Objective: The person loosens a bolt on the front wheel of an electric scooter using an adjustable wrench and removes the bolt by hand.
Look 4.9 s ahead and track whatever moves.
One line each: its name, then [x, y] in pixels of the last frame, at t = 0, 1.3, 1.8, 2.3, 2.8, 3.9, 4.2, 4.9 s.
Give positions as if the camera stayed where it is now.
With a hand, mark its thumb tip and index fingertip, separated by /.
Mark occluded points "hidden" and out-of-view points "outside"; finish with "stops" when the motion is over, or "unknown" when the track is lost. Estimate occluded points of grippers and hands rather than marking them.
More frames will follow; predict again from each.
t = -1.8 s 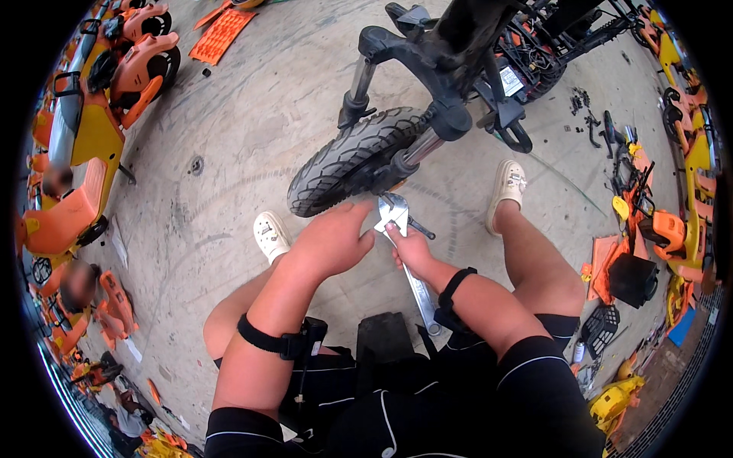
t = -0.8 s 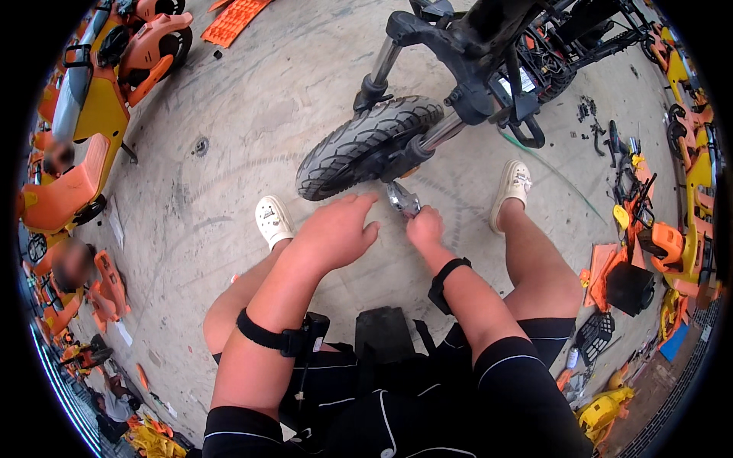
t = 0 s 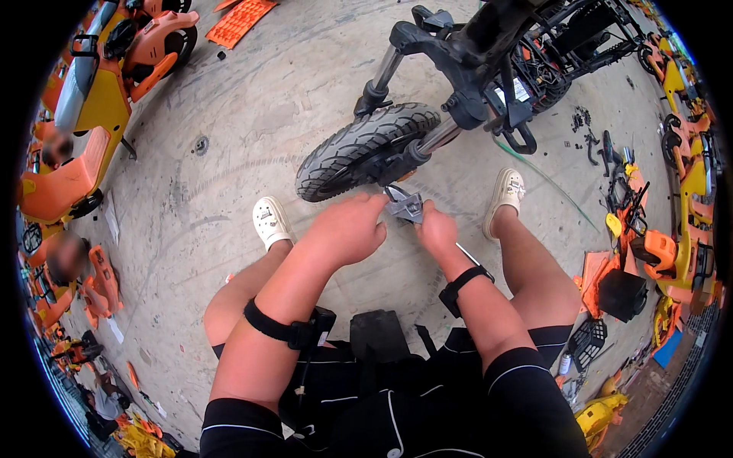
silver adjustable wrench: [435, 228] [401, 243] [420, 225] [429, 226] [418, 231] [406, 240] [413, 231] [425, 230]
left hand: [380, 226]/[382, 201] [365, 228]/[367, 202] [366, 230]/[368, 206] [373, 225]/[373, 201] stops
right hand: [420, 226]/[427, 213] [388, 235]/[401, 222] [410, 220]/[418, 203] [411, 226]/[425, 212] [410, 227]/[415, 214] [396, 231]/[406, 224] [407, 227]/[414, 222] [408, 230]/[419, 218]

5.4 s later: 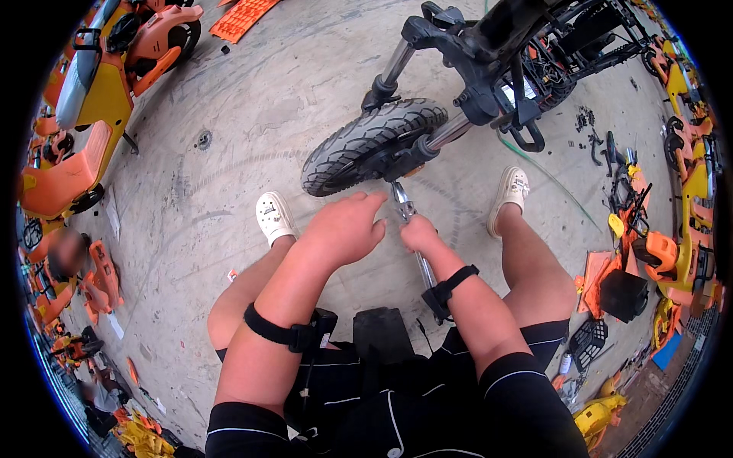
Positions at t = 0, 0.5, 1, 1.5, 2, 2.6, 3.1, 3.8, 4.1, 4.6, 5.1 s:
silver adjustable wrench: [416, 238] [422, 232] [423, 229] [420, 230] [416, 243] [402, 242] [428, 224] [416, 227] [426, 219] [420, 234] [413, 237]
right hand: [404, 230]/[408, 231] [409, 224]/[413, 221] [412, 218]/[418, 215] [409, 219]/[413, 217] [405, 228]/[405, 223] [388, 233]/[392, 228] [416, 214]/[421, 213] [406, 214]/[415, 216] [419, 201]/[423, 204] [404, 224]/[406, 223] [396, 227]/[398, 229]

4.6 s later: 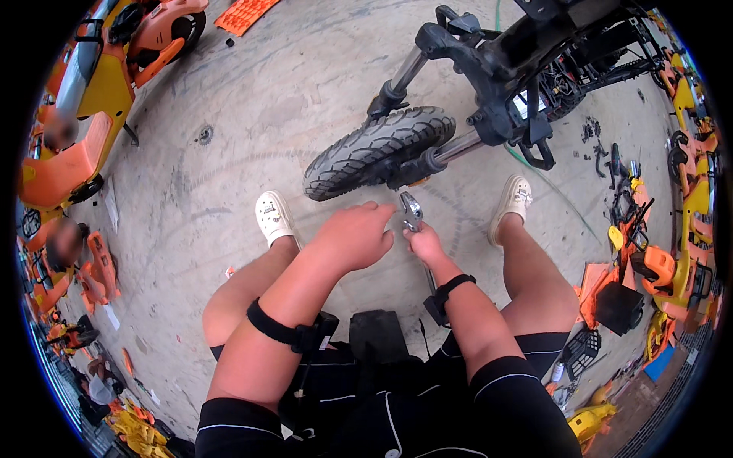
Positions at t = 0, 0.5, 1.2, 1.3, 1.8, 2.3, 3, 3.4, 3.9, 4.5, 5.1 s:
silver adjustable wrench: [419, 240] [412, 244] [398, 247] [404, 246] [424, 231] [433, 230] [415, 238] [417, 240] [415, 243] [409, 249] [400, 249]
right hand: [403, 231]/[405, 229] [395, 233]/[397, 235] [383, 232]/[384, 235] [388, 228]/[390, 231] [413, 226]/[421, 217] [415, 231]/[428, 220] [401, 231]/[402, 236] [406, 233]/[409, 230] [397, 242]/[412, 225] [388, 238]/[393, 233] [385, 228]/[389, 226]

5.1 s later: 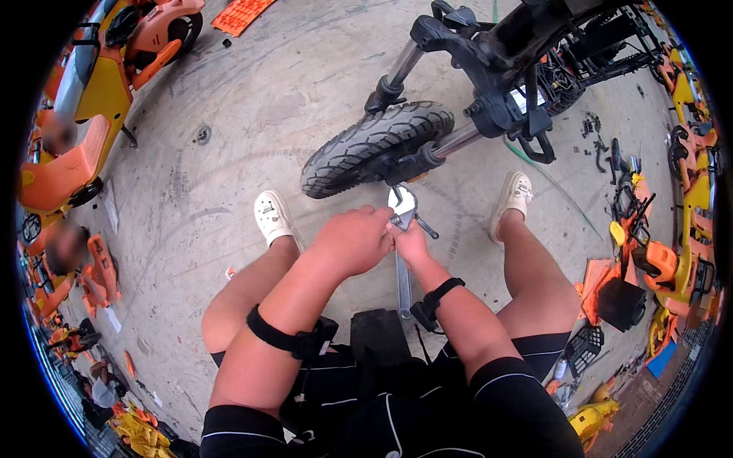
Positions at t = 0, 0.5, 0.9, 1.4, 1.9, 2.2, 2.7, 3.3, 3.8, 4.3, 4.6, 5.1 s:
silver adjustable wrench: [402, 246] [407, 241] [427, 222] [433, 222] [430, 226] [424, 226] [400, 257] [396, 241] [371, 250] [367, 234] [366, 230] [353, 234]
left hand: [384, 240]/[387, 215] [383, 243]/[385, 218] [380, 243]/[386, 219] [381, 242]/[394, 218] [385, 240]/[400, 216] [387, 246]/[404, 221] [393, 249]/[404, 225] [390, 251]/[402, 224] [359, 234]/[358, 213] [357, 253]/[348, 256] [353, 256]/[340, 252] [312, 263]/[303, 265]
right hand: [388, 225]/[392, 222] [398, 228]/[400, 217] [419, 215]/[427, 194] [418, 221]/[431, 197] [422, 216]/[426, 207] [416, 217]/[421, 212] [382, 242]/[387, 244] [386, 237]/[384, 240] [366, 239]/[364, 241] [366, 218]/[357, 225] [358, 225]/[352, 227] [390, 215]/[396, 215]

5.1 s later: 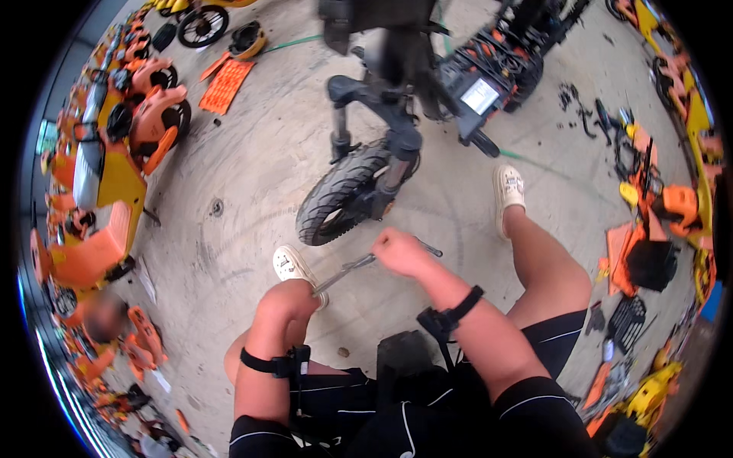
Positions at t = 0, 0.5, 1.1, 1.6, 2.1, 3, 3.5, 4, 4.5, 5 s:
silver adjustable wrench: [349, 269] [245, 237] [306, 171] [312, 181] [309, 194] [281, 321] [392, 297] [391, 294] [387, 288] [385, 283]
left hand: [318, 299]/[312, 302] [229, 262]/[234, 261] [288, 201]/[305, 185] [293, 208]/[308, 190] [288, 214]/[305, 201] [267, 350]/[273, 347] [394, 323]/[401, 311] [394, 325]/[402, 305] [379, 310]/[392, 299] [379, 309]/[390, 296]
right hand: [379, 246]/[387, 244] [437, 244]/[441, 233] [432, 252]/[435, 240] [428, 255]/[431, 241] [424, 255]/[427, 242] [406, 257]/[409, 249] [381, 278]/[387, 301] [382, 271]/[383, 279] stops

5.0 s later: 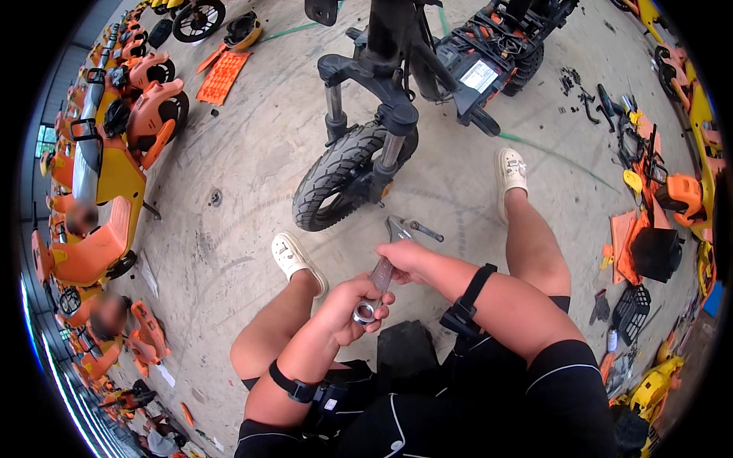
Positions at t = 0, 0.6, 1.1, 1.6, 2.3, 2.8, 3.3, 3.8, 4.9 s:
silver adjustable wrench: [384, 267] [383, 271] [378, 265] [387, 264] [428, 280] [421, 262] [417, 267] stops
left hand: [377, 293]/[389, 279] [375, 294]/[388, 282] [375, 296]/[386, 276] [392, 309]/[389, 290] [419, 325]/[416, 296] [411, 314]/[412, 287] stops
right hand: [377, 253]/[379, 264] [375, 254]/[382, 268] [369, 243]/[374, 259] [380, 249]/[384, 262] [416, 253]/[413, 257] [401, 235]/[405, 253] stops

